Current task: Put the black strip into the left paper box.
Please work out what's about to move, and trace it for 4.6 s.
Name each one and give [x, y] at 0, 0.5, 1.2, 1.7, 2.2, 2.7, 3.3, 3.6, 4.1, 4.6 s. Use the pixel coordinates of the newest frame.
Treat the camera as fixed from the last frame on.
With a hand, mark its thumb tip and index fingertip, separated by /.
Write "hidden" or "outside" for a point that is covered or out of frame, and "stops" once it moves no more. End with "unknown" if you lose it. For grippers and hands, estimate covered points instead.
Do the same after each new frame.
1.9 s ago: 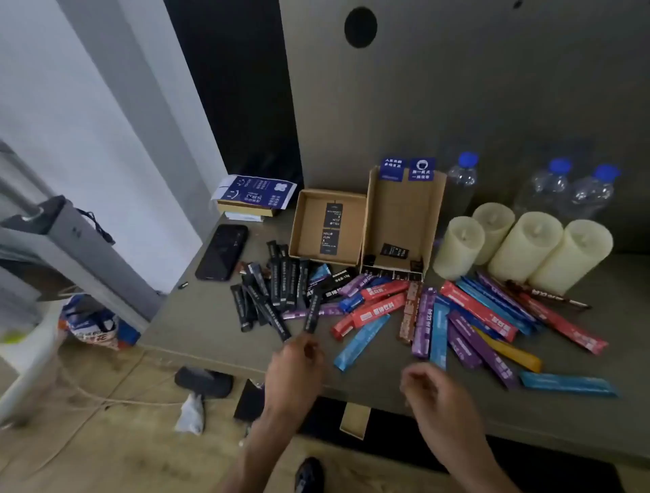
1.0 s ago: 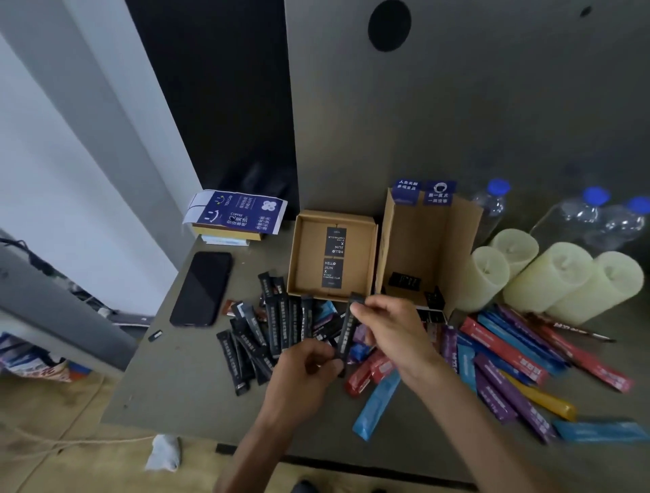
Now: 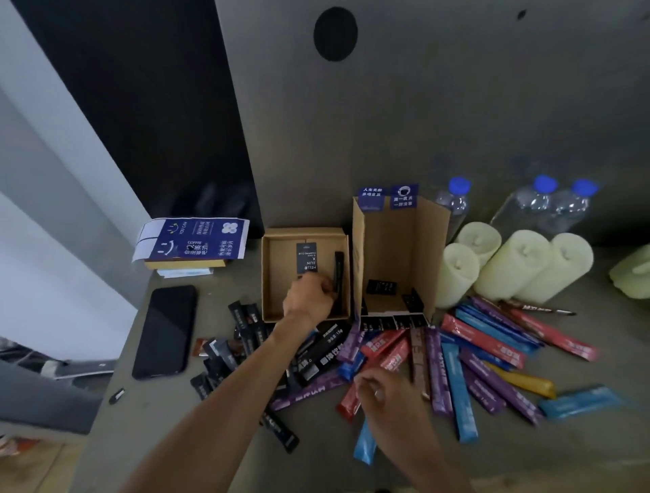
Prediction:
black stick packet: hidden hidden hidden hidden [307, 347] [317, 317] [324, 278] [324, 281] [329, 283] [324, 283]
left hand: [332, 294]/[337, 290] [315, 320]/[318, 317] [300, 370]/[291, 345] [268, 402]/[268, 393] [297, 320]/[296, 342] [304, 288]/[310, 297] [320, 271]/[321, 265] [321, 276]/[319, 267] [324, 277]/[324, 277] [265, 363]/[256, 362]
right hand: [356, 376]/[348, 384] [364, 363]/[356, 365] [359, 373]/[352, 372] [295, 411]/[307, 418] [328, 362]/[325, 362] [331, 344]/[321, 349] [349, 355]/[342, 362] [349, 365]/[344, 370] [342, 374]/[337, 380] [288, 386]/[294, 389]

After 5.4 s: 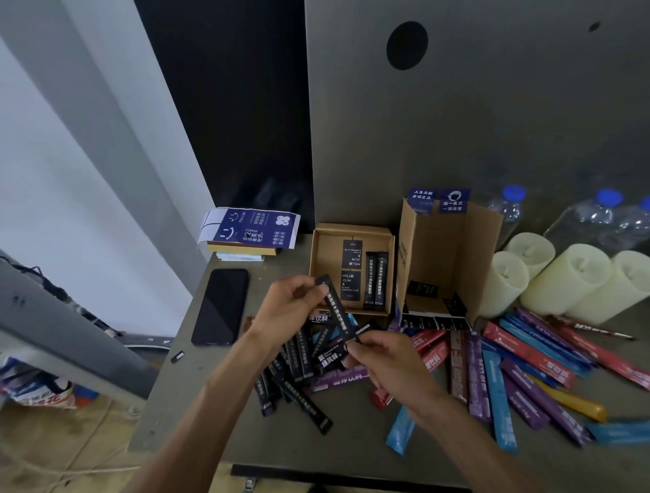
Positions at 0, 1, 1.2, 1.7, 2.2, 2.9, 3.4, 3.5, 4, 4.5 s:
black stick packet: [336, 308] [364, 275] [363, 275] [352, 266] stops
black stick packet: hidden hidden hidden hidden [325, 308] [321, 269] [305, 266] stops
black stick packet: hidden hidden hidden hidden hidden hidden hidden hidden [286, 307] [285, 281]
left hand: [325, 287]/[328, 298] [358, 276]/[357, 263] [352, 274]/[353, 262] [295, 347]/[306, 344] [300, 327]/[310, 332] [300, 309]/[312, 306] [291, 309]/[312, 294] [290, 308]/[311, 293] [284, 288]/[283, 291] [271, 252]/[269, 257]
right hand: [351, 344]/[344, 352] [362, 384]/[363, 383] [362, 385]/[364, 385] [327, 320]/[326, 331] [352, 282]/[348, 288] [336, 270]/[335, 273] [319, 277]/[320, 265] [320, 278]/[323, 262] [322, 287]/[320, 285] [307, 306]/[301, 308]

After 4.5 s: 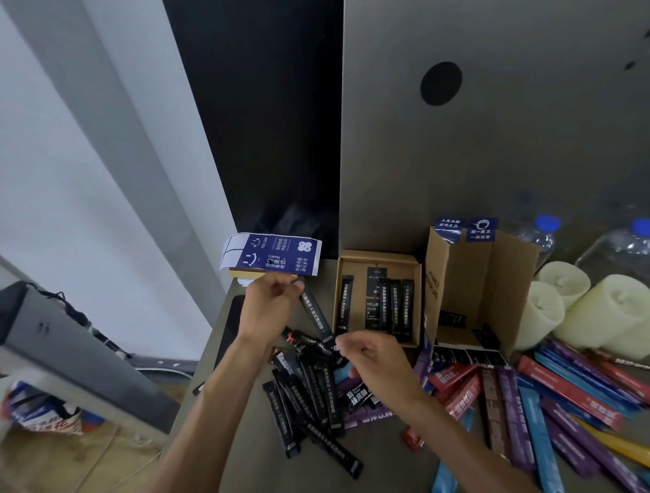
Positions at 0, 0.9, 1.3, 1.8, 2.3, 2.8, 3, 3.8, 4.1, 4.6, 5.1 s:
black stick packet: [316, 313] [362, 300] [356, 301] stops
black stick packet: hidden hidden hidden hidden hidden [334, 376] [339, 357] [363, 315] [368, 305] stops
left hand: [300, 282]/[299, 287] [339, 311]/[337, 306] [340, 301]/[333, 300] [339, 302]/[333, 300] [318, 352]/[318, 351] [333, 355]/[329, 351] [336, 332]/[335, 329] [361, 313]/[360, 310] [366, 300]/[369, 297] stops
right hand: [339, 339]/[332, 341] [365, 321]/[366, 323] [362, 318]/[364, 322] [358, 316]/[358, 322] [347, 372]/[347, 377] [334, 397]/[339, 394] [341, 385]/[345, 387] [388, 349]/[379, 345] [402, 362]/[395, 353] [403, 365]/[398, 341] [404, 365]/[397, 341]

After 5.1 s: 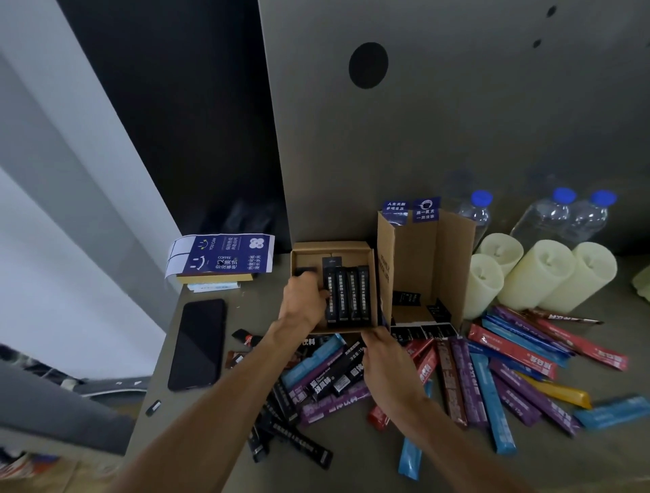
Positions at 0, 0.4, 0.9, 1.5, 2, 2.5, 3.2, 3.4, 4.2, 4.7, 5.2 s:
black stick packet: hidden hidden [281, 373] [319, 317] [323, 300] [322, 294] stops
black stick packet: hidden hidden hidden hidden hidden hidden hidden hidden [263, 383] [264, 381] [272, 359]
left hand: [324, 290]/[325, 289] [260, 342]/[259, 348] [269, 345]/[271, 351] [311, 286]/[313, 283] [304, 285]/[286, 281] [322, 296]/[287, 280] [324, 298]/[287, 279] [325, 299]/[287, 280] [242, 359]/[247, 357] [253, 350]/[255, 353] [250, 331]/[253, 336]
right hand: [365, 350]/[357, 327] [291, 384]/[298, 391] [284, 387]/[291, 390] [330, 337]/[323, 332] [334, 302]/[325, 307] [340, 308]/[333, 310] [340, 311]/[328, 297] [340, 309]/[328, 298] [297, 403]/[297, 409] [278, 387]/[278, 387] [278, 379]/[282, 368]

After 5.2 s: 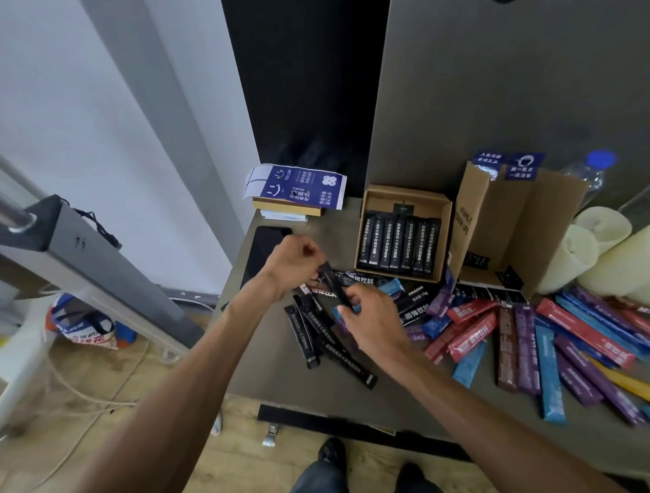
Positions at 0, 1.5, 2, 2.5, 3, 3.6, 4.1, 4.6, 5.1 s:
black stick packet: [336, 286] [367, 237] stops
black stick packet: [350, 364] [350, 364] [350, 364] [350, 364] [349, 364] [377, 294] [392, 261] [380, 241] [378, 239]
left hand: [320, 257]/[322, 261] [342, 252]/[360, 241] [346, 250]/[362, 239] [314, 288]/[317, 289] [323, 342]/[316, 340] [372, 254]/[371, 251] [375, 235]/[375, 229] [367, 241]/[361, 233] [370, 242]/[359, 229]
right hand: [338, 305]/[342, 296] [371, 246]/[369, 254] [368, 248]/[373, 256] [362, 309]/[366, 316] [358, 378]/[368, 372] [393, 320]/[382, 315] [396, 280]/[395, 280] [383, 256]/[383, 253] [379, 253]/[379, 249]

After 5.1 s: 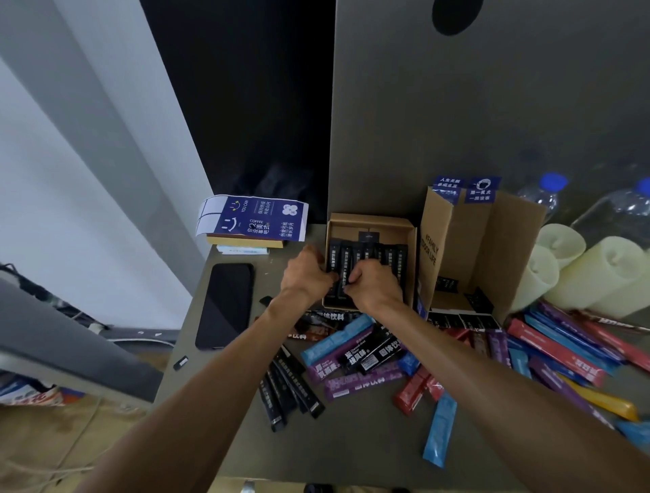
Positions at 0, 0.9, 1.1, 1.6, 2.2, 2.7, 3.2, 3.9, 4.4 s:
black stick packet: hidden [314, 319] [317, 320] [346, 326] [337, 300] [350, 285] [398, 267] [403, 275] [400, 274]
left hand: [337, 275]/[324, 262] [284, 317]/[290, 312] [284, 321]/[288, 319] [317, 348]/[318, 351] [348, 297]/[334, 308] [357, 300]/[355, 305] [396, 273]/[396, 270] [402, 272]/[400, 265] [405, 288]/[398, 245]
right hand: [347, 285]/[347, 281] [336, 320]/[339, 316] [346, 319]/[351, 323] [346, 316]/[350, 324] [348, 320]/[345, 331] [363, 313]/[359, 313] [397, 327]/[396, 304] [395, 327]/[393, 303] [411, 328]/[412, 301]

